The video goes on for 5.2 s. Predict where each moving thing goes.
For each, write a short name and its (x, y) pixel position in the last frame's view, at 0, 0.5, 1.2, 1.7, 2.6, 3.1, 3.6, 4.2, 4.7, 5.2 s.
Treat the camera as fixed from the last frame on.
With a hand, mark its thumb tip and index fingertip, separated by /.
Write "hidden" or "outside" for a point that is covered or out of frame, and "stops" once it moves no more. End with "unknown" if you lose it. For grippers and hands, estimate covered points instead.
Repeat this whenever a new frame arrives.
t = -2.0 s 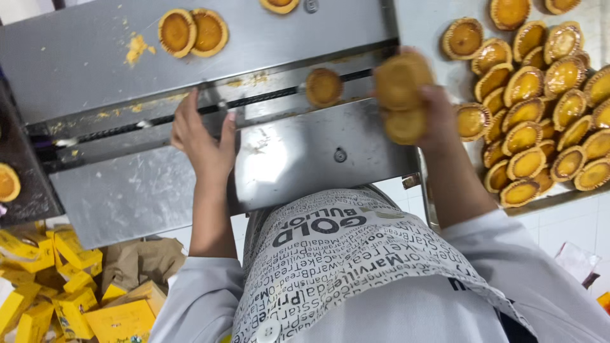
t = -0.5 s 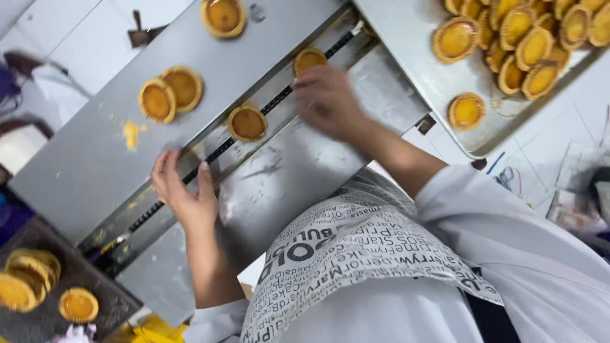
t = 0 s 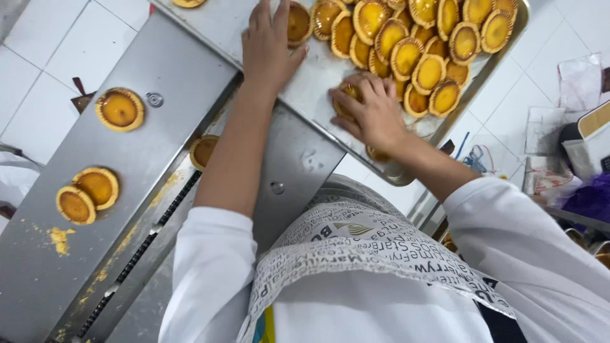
egg tart: (295, 23) (309, 65) (199, 169) hidden hidden hidden hidden hidden hidden hidden
stack of egg tarts: hidden (371, 23) (390, 36) (223, 141) (230, 123) (179, 195) hidden hidden hidden hidden
egg tart: hidden hidden hidden hidden hidden hidden hidden (327, 33) (272, 89) (238, 118)
egg tart: hidden hidden hidden hidden hidden hidden hidden (356, 59) (342, 48) (342, 48)
stack of egg tarts: hidden hidden hidden hidden hidden hidden hidden (377, 6) (374, 20) (312, 74)
left hand: (310, 43)/outside (323, 78)/(312, 49) (213, 181)/(177, 170) (188, 233)/(157, 226) (167, 270)/(140, 264) (168, 271)/(143, 264) (172, 237)/(146, 229) (330, 58)/(331, 9) (294, 97)/(265, 64) (350, 89)/(334, 43)
right hand: (332, 124)/(331, 95) (354, 81)/(367, 25) (368, 62)/(380, 17) (228, 172)/(200, 130) (229, 140)/(206, 110) (179, 221)/(158, 194) (255, 191)/(248, 181) (365, 27)/outside (359, 32)/outside unknown

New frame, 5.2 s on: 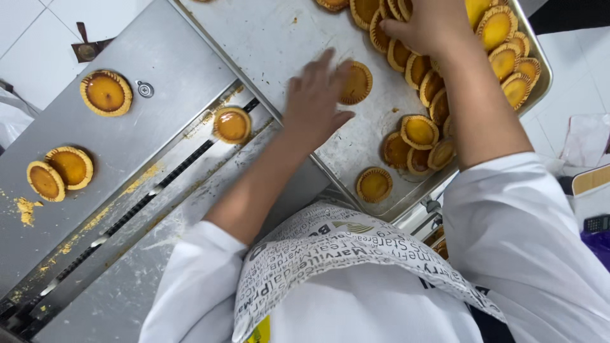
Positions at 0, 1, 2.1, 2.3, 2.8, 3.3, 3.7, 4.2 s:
egg tart: (353, 82) (144, 238) (132, 250) (147, 214) (180, 178) (215, 139) (215, 139) hidden
stack of egg tarts: (314, 102) (192, 165) hidden hidden hidden hidden hidden hidden
egg tart: hidden hidden hidden hidden hidden hidden (386, 55) (373, 104)
stack of egg tarts: hidden hidden hidden hidden hidden (506, 68) (474, 55) (441, 58)
left hand: (352, 119)/(346, 71) (177, 244)/(148, 243) (154, 263)/(107, 251) (171, 229)/(120, 217) (212, 155)/(208, 164) (395, 87)/(398, 12) (379, 87)/(384, 36) (355, 114)/(362, 86)

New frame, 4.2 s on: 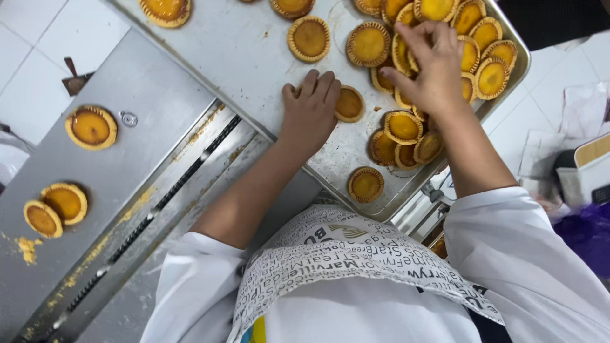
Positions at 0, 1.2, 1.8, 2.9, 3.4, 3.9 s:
egg tart: (348, 103) (154, 220) (182, 185) hidden hidden hidden
stack of egg tarts: (408, 50) (234, 137) (132, 231) hidden hidden hidden
egg tart: hidden hidden hidden hidden (195, 10) outside
left hand: (333, 115)/(334, 86) (194, 208)/(136, 203) (112, 323)/(93, 319) (139, 181)/(122, 162) (211, 12)/outside (208, 12)/outside
right hand: (384, 76)/(398, 28) (231, 129)/(210, 107) (151, 246)/(111, 236) (267, 129)/(259, 123) (310, 47)/outside unknown

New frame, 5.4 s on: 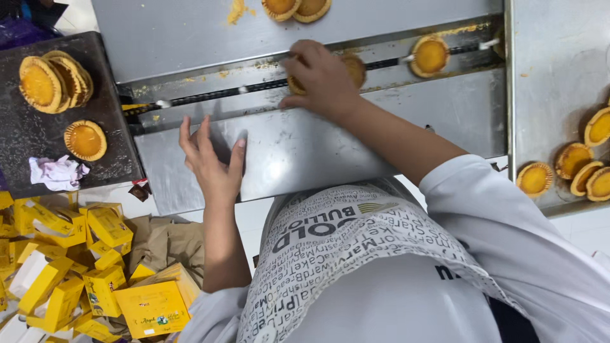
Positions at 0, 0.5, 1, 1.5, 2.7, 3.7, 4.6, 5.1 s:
stack of egg tarts: hidden hidden hidden hidden outside (316, 82) hidden hidden
egg tart: hidden hidden hidden (552, 163) (490, 60) (448, 54) hidden hidden
left hand: (243, 145)/(209, 122) (246, 117)/(229, 90) (471, 156)/(491, 139) (498, 183)/(527, 166) (465, 90)/(481, 37) (220, 136)/(202, 126) (221, 114)/(207, 96) outside
right hand: (278, 112)/(286, 68) (307, 174)/(302, 158) (563, 211)/(597, 201) (527, 191)/(571, 169) outside (311, 113)/(302, 63) (381, 89)/(372, 64) outside

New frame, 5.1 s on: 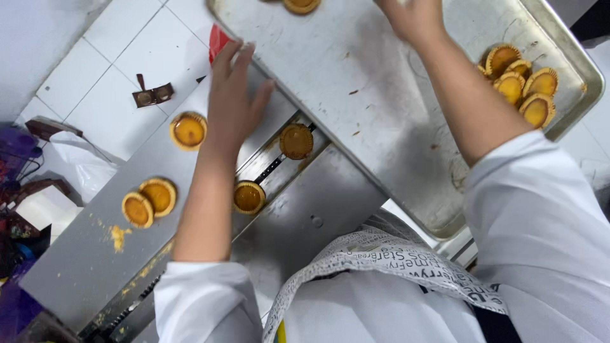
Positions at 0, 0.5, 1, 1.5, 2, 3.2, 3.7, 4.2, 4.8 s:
egg tart: hidden (305, 11) (311, 88) (291, 138) hidden hidden hidden hidden hidden
egg tart: hidden hidden (343, 97) (342, 130) (240, 203) hidden hidden hidden hidden
stack of egg tarts: hidden hidden (401, 51) (379, 97) (265, 182) hidden hidden hidden hidden
egg tart: hidden hidden hidden hidden hidden hidden (300, 13) (294, 5) (229, 208)
stack of egg tarts: hidden hidden hidden hidden hidden hidden (381, 1) (385, 51) (390, 108)
left hand: (266, 86)/(247, 53) (324, 29)/outside (316, 103)/(307, 66) (349, 153)/(336, 115) (252, 226)/(188, 222) (166, 293)/(152, 286) (272, 60)/(250, 25) (306, 36)/outside (278, 198)/(243, 188)

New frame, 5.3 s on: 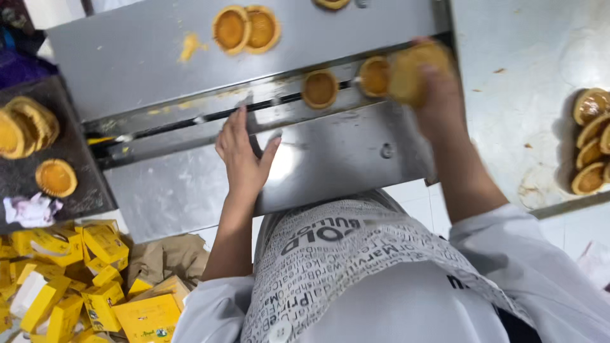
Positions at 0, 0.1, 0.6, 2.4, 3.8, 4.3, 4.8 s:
stack of egg tarts: (417, 72) (372, 81) (258, 102) hidden hidden hidden hidden
stack of egg tarts: hidden hidden hidden outside (224, 97) (348, 82) (380, 84)
left hand: (278, 142)/(244, 112) (270, 151)/(238, 121) (212, 178)/(181, 151) outside (216, 175)/(195, 152) (262, 117)/(261, 102) (308, 100)/(301, 101)
right hand: (427, 69)/(417, 49) (374, 80)/(372, 56) (241, 135)/(241, 85) unknown

